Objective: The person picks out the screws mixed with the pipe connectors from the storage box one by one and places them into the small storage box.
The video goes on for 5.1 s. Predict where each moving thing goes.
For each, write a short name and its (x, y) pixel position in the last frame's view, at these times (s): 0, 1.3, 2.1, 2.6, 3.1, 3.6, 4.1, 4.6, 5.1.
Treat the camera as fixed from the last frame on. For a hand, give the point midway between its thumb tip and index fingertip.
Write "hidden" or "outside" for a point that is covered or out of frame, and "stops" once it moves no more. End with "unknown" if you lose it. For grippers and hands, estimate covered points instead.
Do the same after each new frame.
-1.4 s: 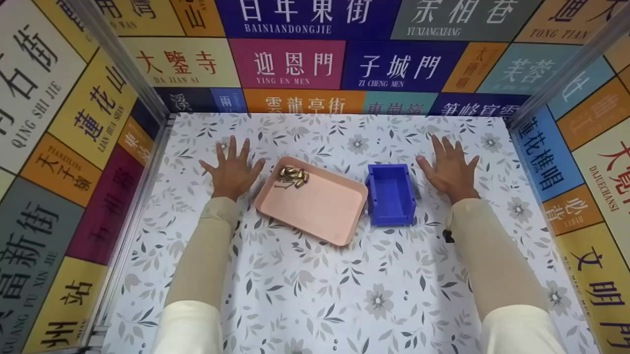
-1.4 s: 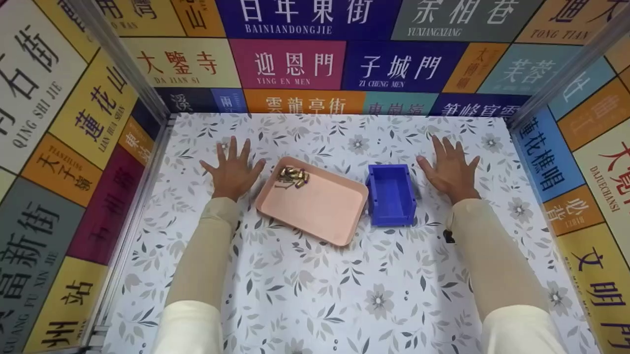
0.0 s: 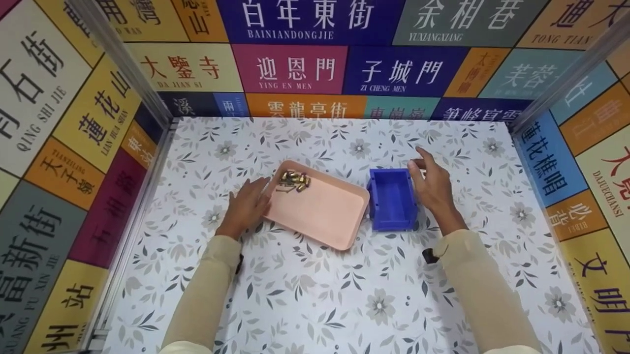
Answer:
right hand: (418, 150) (358, 168) (329, 170) (318, 171) (306, 173) (300, 174) (294, 178) stops

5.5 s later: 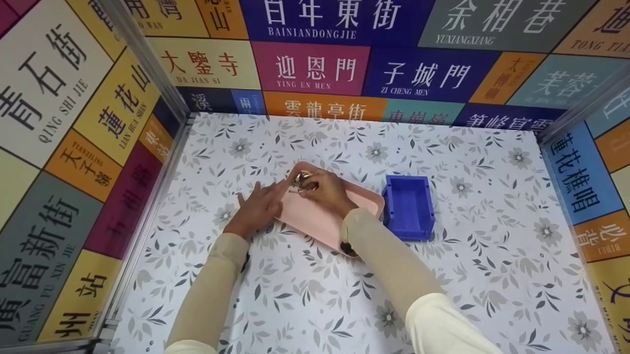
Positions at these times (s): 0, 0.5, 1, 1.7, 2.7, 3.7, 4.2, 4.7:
small dark screw: hidden hidden hidden (301, 185) (321, 170) (352, 165) (378, 167) (402, 168)
right hand: (307, 185) (308, 186) (309, 185) (309, 180) (328, 169) (358, 164) (384, 165) (408, 166)

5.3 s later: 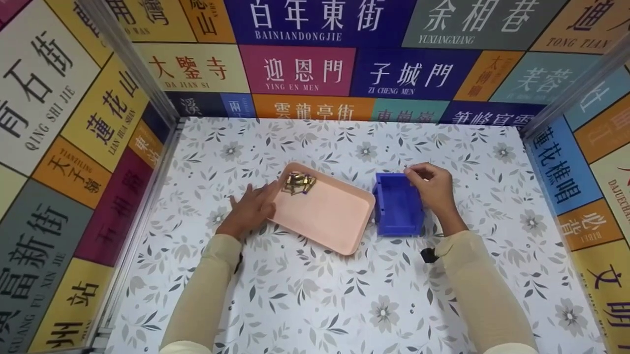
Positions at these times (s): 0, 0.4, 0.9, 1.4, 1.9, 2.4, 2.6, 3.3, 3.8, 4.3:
small dark screw: (406, 170) (409, 175) (407, 180) (406, 182) (390, 209) (390, 209) (390, 209) hidden hidden hidden
right hand: (411, 167) (415, 170) (415, 175) (414, 176) (415, 176) (410, 170) (405, 167) (377, 166) (351, 167) (331, 168)

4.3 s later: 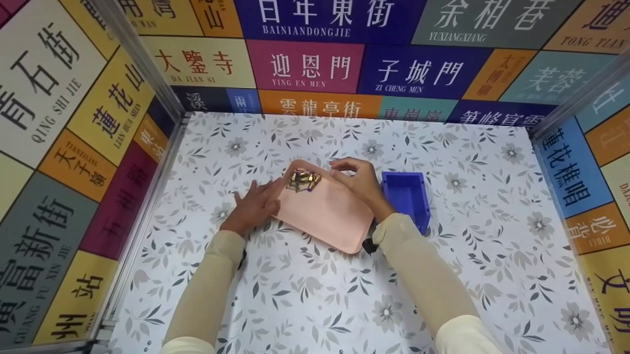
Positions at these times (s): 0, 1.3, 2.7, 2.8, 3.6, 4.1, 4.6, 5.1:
small dark screw: hidden hidden hidden hidden hidden (300, 189) (303, 184) (311, 177)
right hand: (336, 166) (308, 179) (305, 186) (305, 186) (307, 189) (307, 187) (309, 182) (318, 174)

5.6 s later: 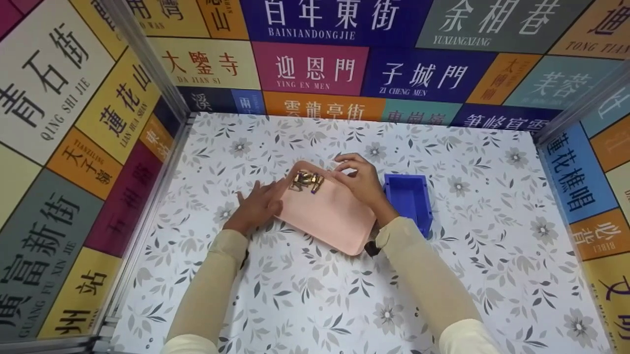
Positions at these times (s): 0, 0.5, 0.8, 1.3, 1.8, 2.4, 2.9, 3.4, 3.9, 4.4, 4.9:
small dark screw: (333, 171) (358, 167) (377, 166) (395, 169) (407, 173) (411, 177) (410, 178) hidden hidden hidden hidden
right hand: (339, 169) (367, 164) (384, 164) (402, 166) (414, 169) (417, 173) (417, 174) (416, 173) (406, 170) (388, 169) (368, 169)

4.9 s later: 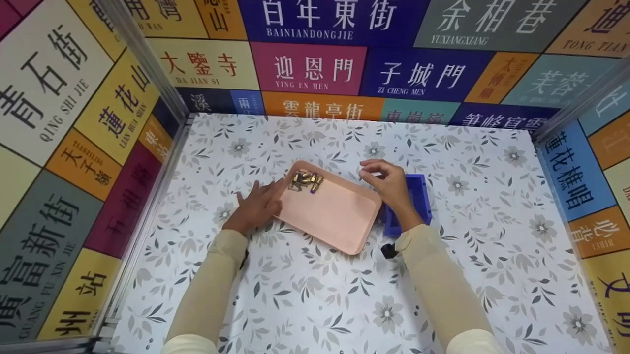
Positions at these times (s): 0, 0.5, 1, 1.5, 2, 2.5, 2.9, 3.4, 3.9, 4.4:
right hand: (367, 168) (351, 168) (334, 169) (323, 173) (317, 174) (307, 177) (303, 177) (303, 180) stops

